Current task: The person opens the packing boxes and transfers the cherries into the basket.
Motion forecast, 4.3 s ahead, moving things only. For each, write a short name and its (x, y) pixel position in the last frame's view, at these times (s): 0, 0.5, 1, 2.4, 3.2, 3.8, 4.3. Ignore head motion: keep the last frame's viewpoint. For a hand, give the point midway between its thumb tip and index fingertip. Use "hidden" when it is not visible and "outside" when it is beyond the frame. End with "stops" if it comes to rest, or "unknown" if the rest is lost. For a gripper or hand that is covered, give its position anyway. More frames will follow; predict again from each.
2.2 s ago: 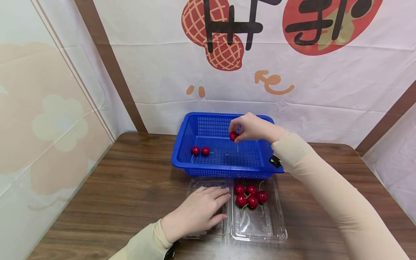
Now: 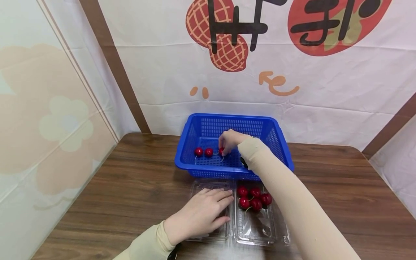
right hand: (213, 152) (211, 152) (209, 152) (208, 152) (215, 140) (229, 136) (244, 150)

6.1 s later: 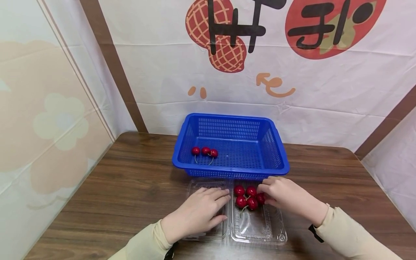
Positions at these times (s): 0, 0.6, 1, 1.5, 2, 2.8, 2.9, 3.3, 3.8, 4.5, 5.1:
red cherry: (261, 199) (259, 199) (258, 200) (264, 193) (268, 185) (265, 192) (264, 190) (258, 172) (252, 153) (243, 142) (233, 139)
right hand: (254, 197) (253, 200) (252, 200) (255, 195) (258, 186) (255, 192) (254, 190) (247, 173) (241, 156) (232, 146) (223, 143)

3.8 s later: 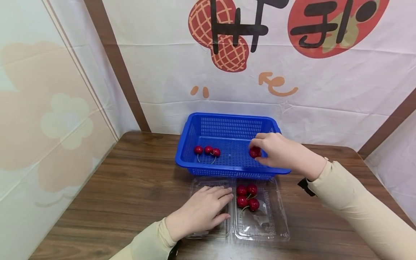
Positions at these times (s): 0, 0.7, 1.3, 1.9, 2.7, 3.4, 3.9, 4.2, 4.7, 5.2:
red cherry: (255, 152) (245, 141) (235, 139) (232, 139) (228, 142) (225, 146) (223, 149) stops
right hand: (244, 155) (235, 145) (226, 142) (222, 142) (219, 145) (216, 149) (215, 151) stops

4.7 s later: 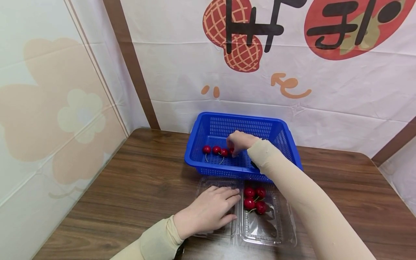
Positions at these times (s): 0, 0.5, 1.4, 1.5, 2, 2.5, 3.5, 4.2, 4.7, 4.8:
right hand: (222, 153) (222, 153) (222, 153) (223, 153) (224, 150) (230, 144) (249, 140) (260, 153) (267, 167) (268, 171)

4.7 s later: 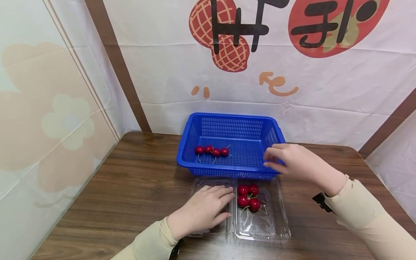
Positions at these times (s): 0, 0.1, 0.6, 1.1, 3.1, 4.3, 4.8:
red cherry: (254, 204) (254, 204) (254, 204) (254, 204) (255, 205) (260, 200) (265, 195)
right hand: (257, 165) (258, 169) (256, 181) (251, 193) (244, 206) (249, 202) (253, 197)

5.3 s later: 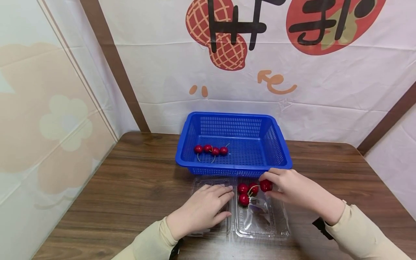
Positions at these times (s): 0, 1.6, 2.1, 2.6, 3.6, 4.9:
red cherry: (266, 186) (260, 161) (258, 154) (252, 145) (241, 138) (232, 136)
right hand: (254, 188) (248, 164) (245, 157) (240, 148) (229, 141) (222, 138)

